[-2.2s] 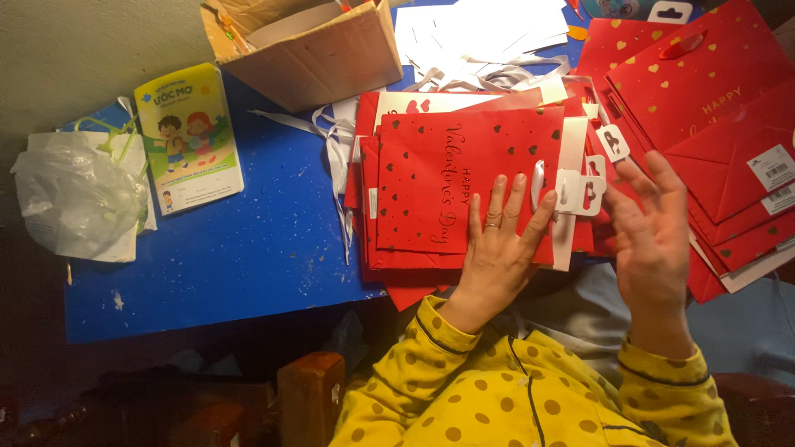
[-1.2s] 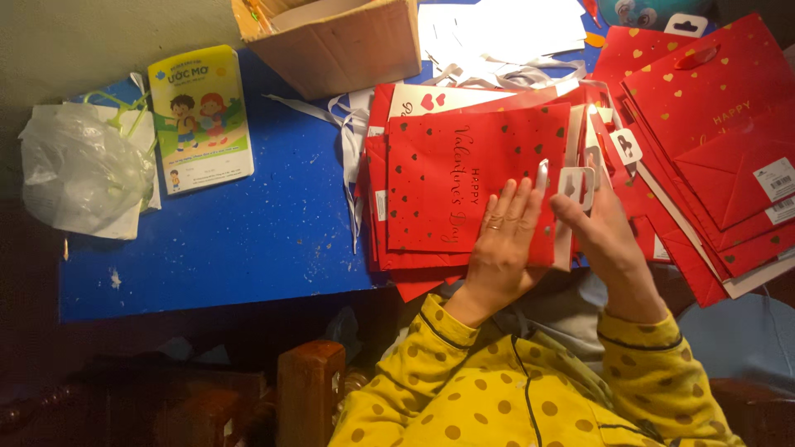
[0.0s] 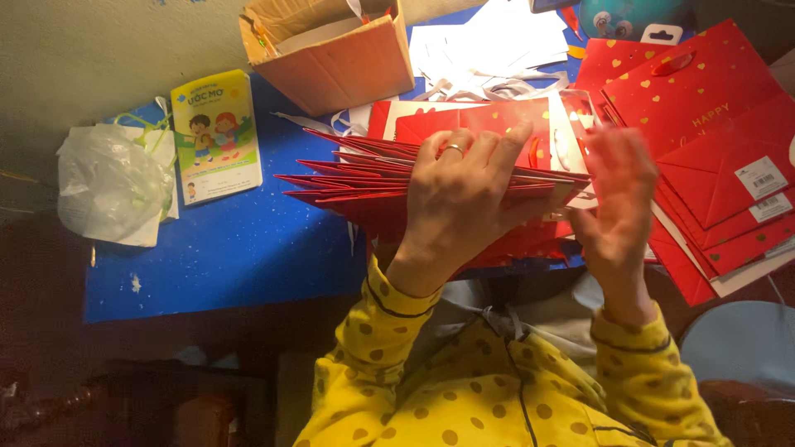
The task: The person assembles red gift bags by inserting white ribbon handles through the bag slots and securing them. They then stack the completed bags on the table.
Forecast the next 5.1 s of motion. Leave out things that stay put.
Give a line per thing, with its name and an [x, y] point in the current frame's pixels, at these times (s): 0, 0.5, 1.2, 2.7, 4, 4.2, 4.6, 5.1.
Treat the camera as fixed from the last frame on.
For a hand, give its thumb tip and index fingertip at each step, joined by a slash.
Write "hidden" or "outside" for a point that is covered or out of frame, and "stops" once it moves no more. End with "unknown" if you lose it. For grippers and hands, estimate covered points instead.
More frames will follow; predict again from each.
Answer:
bunch of red Valentine's gift bags with white handle: [435, 192] [423, 191] [423, 197] [589, 190] [552, 194] [538, 195] [533, 203] [503, 200]
left hand: [565, 198]/[525, 121] [543, 212]/[542, 124] [544, 195]/[567, 139] [495, 202]/[439, 143] [458, 192]/[435, 172] [461, 192]/[421, 164] [474, 204]/[413, 162] [500, 208]/[493, 198]
right hand: [574, 208]/[625, 139] [536, 249]/[613, 169] [530, 200]/[541, 185] [511, 207]/[510, 146] [574, 193]/[617, 156] [559, 191]/[611, 150] [551, 195]/[573, 170] [613, 198]/[597, 186]

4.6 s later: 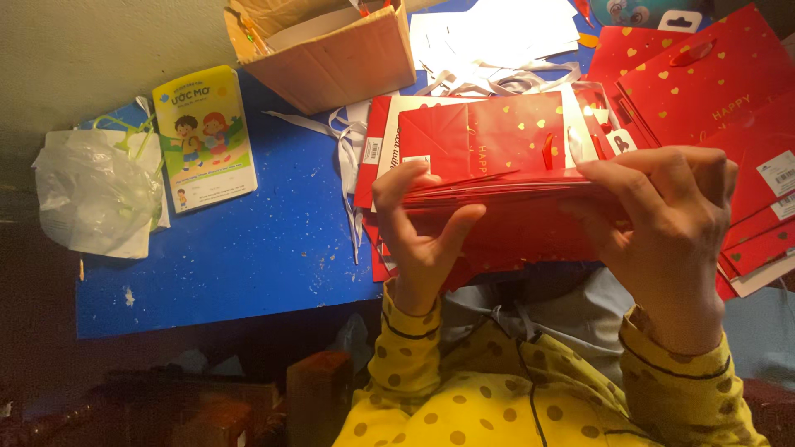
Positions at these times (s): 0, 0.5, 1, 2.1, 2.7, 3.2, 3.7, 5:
bunch of red Valentine's gift bags with white handle: [553, 211] [512, 213] [287, 205] [282, 254] stops
bunch of red and cream gift bags: [482, 139] [482, 139] [482, 139] [482, 139] [481, 174] [468, 195] [487, 184] [527, 205]
left hand: [484, 208]/[421, 166] [511, 211]/[507, 203] [433, 239]/[390, 204] [479, 176]/[457, 142] [529, 231]/[496, 163] [510, 242]/[470, 183] [511, 199]/[484, 160] [575, 209]/[594, 175]
right hand: [564, 196]/[589, 171] [630, 198]/[614, 187] [424, 189]/[420, 193] [521, 191]/[530, 151] [544, 177]/[568, 133] [530, 188]/[535, 187] [574, 206]/[584, 196] [624, 208]/[656, 177]

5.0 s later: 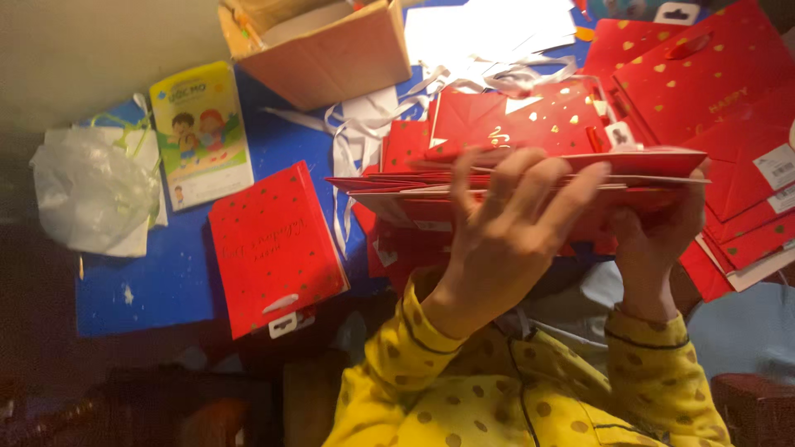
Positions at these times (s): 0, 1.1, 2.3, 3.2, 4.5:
bunch of red and cream gift bags: [515, 192] [480, 211] [527, 189] [513, 196] [292, 208]
left hand: [571, 201]/[589, 166] [513, 228]/[563, 178] [519, 203]/[479, 142] [482, 203]/[425, 160] [475, 214]/[411, 175]
right hand: [623, 202]/[656, 170] [519, 238]/[583, 150] [632, 184]/[646, 138] [563, 190]/[654, 129] [463, 206]/[450, 190]

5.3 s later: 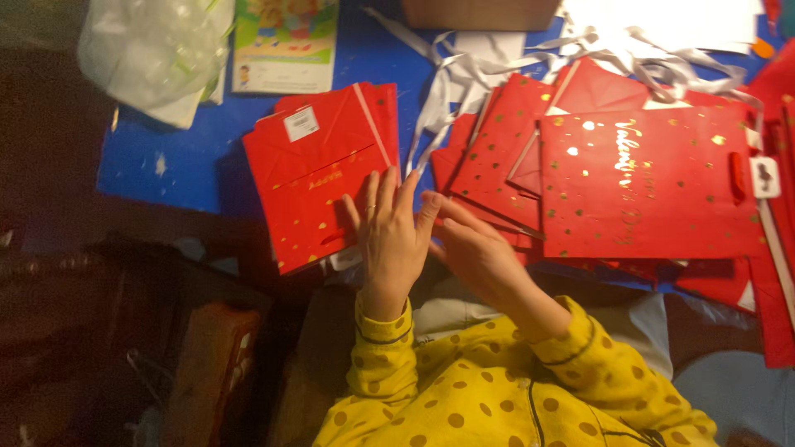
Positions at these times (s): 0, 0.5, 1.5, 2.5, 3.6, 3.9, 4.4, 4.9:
bunch of red Valentine's gift bags with red handles: [646, 184] [646, 184] [652, 153] [581, 163] [657, 163] [717, 173] [703, 145] [728, 169]
left hand: [437, 197]/[412, 171] [583, 277]/[594, 209] [575, 235]/[622, 193] [548, 264]/[554, 182] [434, 173]/[420, 170] [528, 189]/[512, 170] [532, 162]/[527, 131] [526, 188]/[506, 167]
right hand: [449, 218]/[422, 194] [673, 217]/[732, 187] [637, 259]/[663, 212] [654, 259]/[677, 209] [637, 217]/[764, 135] [644, 199]/[721, 153] [648, 178]/[790, 118] [689, 193]/[746, 157]

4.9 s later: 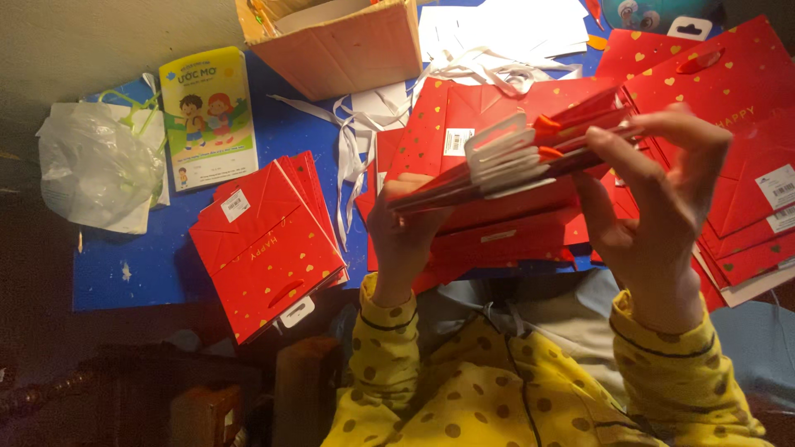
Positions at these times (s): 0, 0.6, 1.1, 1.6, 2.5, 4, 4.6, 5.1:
bunch of red Valentine's gift bags with red handles: [509, 168] [505, 179] [502, 178] [518, 203] [519, 220] [494, 226] [263, 239] [265, 245]
left hand: [453, 204]/[429, 191] [435, 214]/[446, 199] [439, 225]/[443, 219] [467, 258]/[460, 252] [470, 255]/[468, 239] [479, 244]/[408, 222] [451, 273]/[451, 282] [486, 223]/[483, 201]
right hand: [577, 175]/[596, 136] [561, 229]/[562, 229] [536, 224]/[564, 244] [563, 258]/[565, 251] [561, 267]/[548, 233] [581, 231]/[591, 186] [362, 288]/[318, 268] [536, 204]/[538, 175]

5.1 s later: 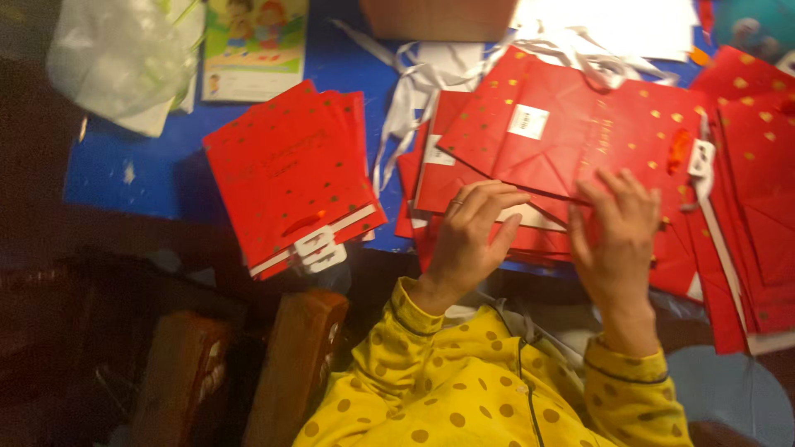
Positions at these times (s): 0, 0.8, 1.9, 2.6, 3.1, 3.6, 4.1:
bunch of red gold-heart gift bags with barcodes: [578, 147] [578, 147] [570, 160] [639, 169] [586, 152] [584, 163] [568, 146]
left hand: [517, 218]/[523, 195] [510, 223]/[476, 135] [493, 255]/[500, 186] [451, 216]/[449, 181] [445, 204]/[437, 165] [427, 179]/[422, 137] [454, 175]/[422, 139]
right hand: [569, 212]/[580, 183] [595, 214]/[622, 184] [651, 234]/[655, 199] [588, 225]/[637, 162] [546, 212]/[585, 164] [559, 207]/[594, 172] [558, 212]/[606, 155]

